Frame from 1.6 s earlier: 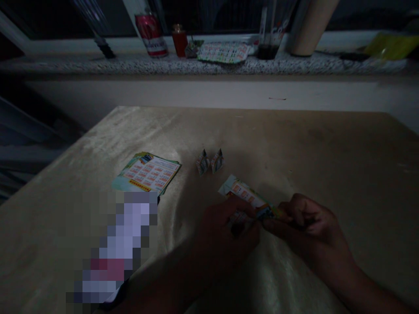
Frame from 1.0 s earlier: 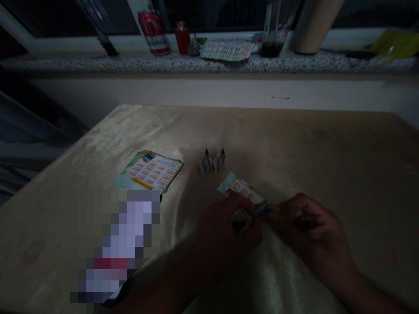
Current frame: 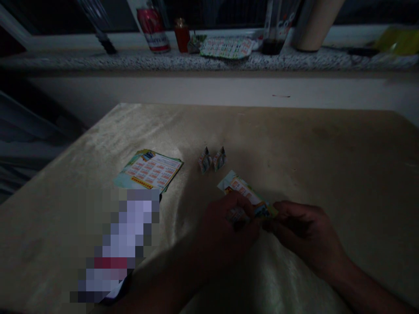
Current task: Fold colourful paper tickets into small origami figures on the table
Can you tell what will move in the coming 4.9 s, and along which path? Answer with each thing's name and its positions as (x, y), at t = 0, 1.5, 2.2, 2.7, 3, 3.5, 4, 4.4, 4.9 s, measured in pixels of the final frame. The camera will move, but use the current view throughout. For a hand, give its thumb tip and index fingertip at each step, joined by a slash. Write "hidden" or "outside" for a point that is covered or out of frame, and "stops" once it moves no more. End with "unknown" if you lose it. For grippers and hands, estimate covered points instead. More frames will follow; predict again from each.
colourful paper ticket: (247, 200) (253, 204) (264, 225) (262, 236) (258, 236) (262, 245) (261, 252) (261, 251) (259, 247)
left hand: (258, 221)/(252, 219) (262, 226)/(263, 219) (267, 226)/(253, 203) (265, 220)/(262, 224) (262, 217)/(259, 222) (268, 238)/(263, 241) (266, 248)/(263, 250) stops
right hand: (264, 225)/(265, 230) (266, 224)/(275, 236) (267, 218)/(270, 217) (264, 219)/(269, 225) (265, 222)/(268, 220) (272, 229)/(276, 243) (270, 245)/(272, 261) (268, 257)/(282, 269) (268, 247)/(280, 263)

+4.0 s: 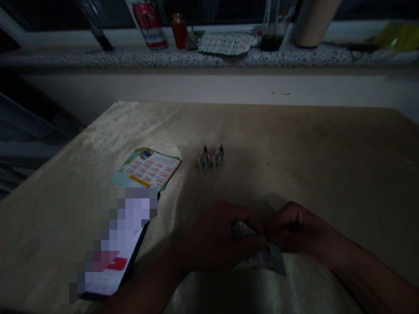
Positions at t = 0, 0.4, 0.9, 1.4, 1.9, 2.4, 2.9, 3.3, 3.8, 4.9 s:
colourful paper ticket: (259, 249) (259, 248) (258, 244) (253, 248) (252, 243) (244, 223) (246, 220) (244, 215) (239, 216) (237, 210)
left hand: (265, 245)/(261, 247) (265, 245)/(264, 249) (263, 243)/(261, 247) (266, 241)/(261, 243) (265, 235)/(258, 237) (260, 229)/(260, 232) (259, 224)/(262, 228) (257, 216)/(257, 220) (252, 216)/(254, 220) (251, 212)/(251, 215)
right hand: (268, 242)/(270, 258) (266, 254)/(280, 266) (266, 244)/(279, 260) (268, 246)/(271, 255) (267, 233)/(275, 247) (265, 230)/(266, 236) (270, 221)/(267, 229) (265, 218)/(265, 225) (264, 219)/(257, 223) (262, 211)/(261, 220)

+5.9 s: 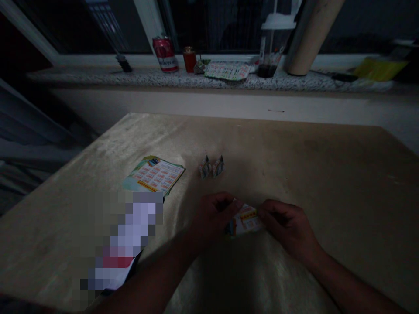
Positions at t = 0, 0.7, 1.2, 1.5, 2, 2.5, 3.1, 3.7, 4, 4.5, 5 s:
colourful paper ticket: (244, 220) (247, 219) (246, 223) (247, 222) (248, 225) (247, 216) (247, 215) (247, 212) stops
left hand: (244, 203)/(241, 211) (240, 205)/(237, 205) (241, 208)/(237, 210) (242, 208)/(238, 206) (245, 213)/(241, 214) (238, 202)/(237, 194) (237, 232)/(239, 220) (239, 224)/(240, 222) (239, 220)/(239, 220) (239, 216)/(238, 213) (237, 212)/(235, 212)
right hand: (258, 211)/(260, 225) (258, 213)/(261, 225) (259, 216)/(258, 222) (260, 215)/(259, 221) (259, 217)/(259, 224) (261, 212)/(258, 211) (261, 220)/(258, 219) (263, 224)/(253, 220) (258, 226)/(257, 225) (257, 217)/(258, 220) (257, 213)/(257, 217)

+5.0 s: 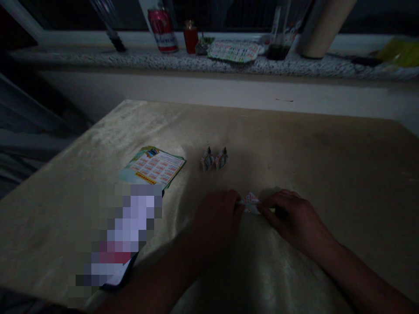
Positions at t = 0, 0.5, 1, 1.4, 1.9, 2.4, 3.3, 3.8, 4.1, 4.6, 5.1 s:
left hand: (241, 206)/(239, 206) (240, 206)/(237, 205) (238, 206)/(238, 205) (238, 207)/(238, 208) (247, 211)/(252, 209) (247, 216)/(253, 211) (244, 222)/(253, 213) (223, 222)/(254, 209) stops
right hand: (262, 207)/(262, 212) (261, 208)/(262, 213) (261, 207)/(262, 212) (260, 208)/(256, 211) (260, 208)/(257, 211) (259, 208)/(256, 210) (257, 211)/(254, 207) (255, 210)/(254, 208) (260, 209)/(261, 209) (266, 209)/(265, 211) (267, 209)/(266, 211)

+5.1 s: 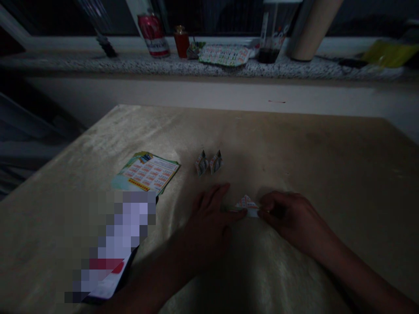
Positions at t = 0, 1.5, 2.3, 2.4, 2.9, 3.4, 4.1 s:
colourful paper ticket: (248, 207) (253, 215) stops
left hand: (221, 228)/(247, 213) (250, 217)/(251, 216) (247, 216)/(249, 218) (248, 216)/(250, 219) (246, 212)/(245, 216) (248, 214)/(241, 216) (241, 215)/(247, 215)
right hand: (263, 211)/(262, 213) (263, 219)/(258, 220) (265, 221)/(261, 222) (265, 220)/(260, 222) (267, 218)/(263, 221) stops

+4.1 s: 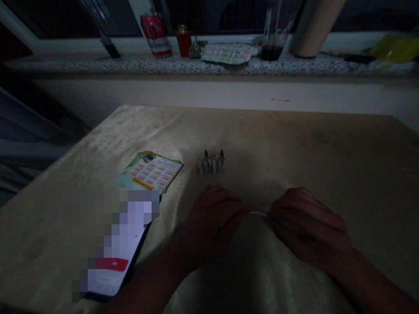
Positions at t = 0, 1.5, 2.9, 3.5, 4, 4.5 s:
colourful paper ticket: (258, 213) (248, 214) (275, 226) (279, 224) (265, 206) (264, 202)
left hand: (244, 214)/(251, 214) (239, 211)/(241, 206) (256, 226)/(256, 228) (254, 222)/(253, 227) (241, 205)/(240, 212) (242, 216)/(243, 221)
right hand: (271, 218)/(270, 221) (256, 228)/(252, 227) (263, 224)/(260, 227) (263, 221)/(263, 226) (266, 218)/(266, 194) (278, 207)/(280, 199)

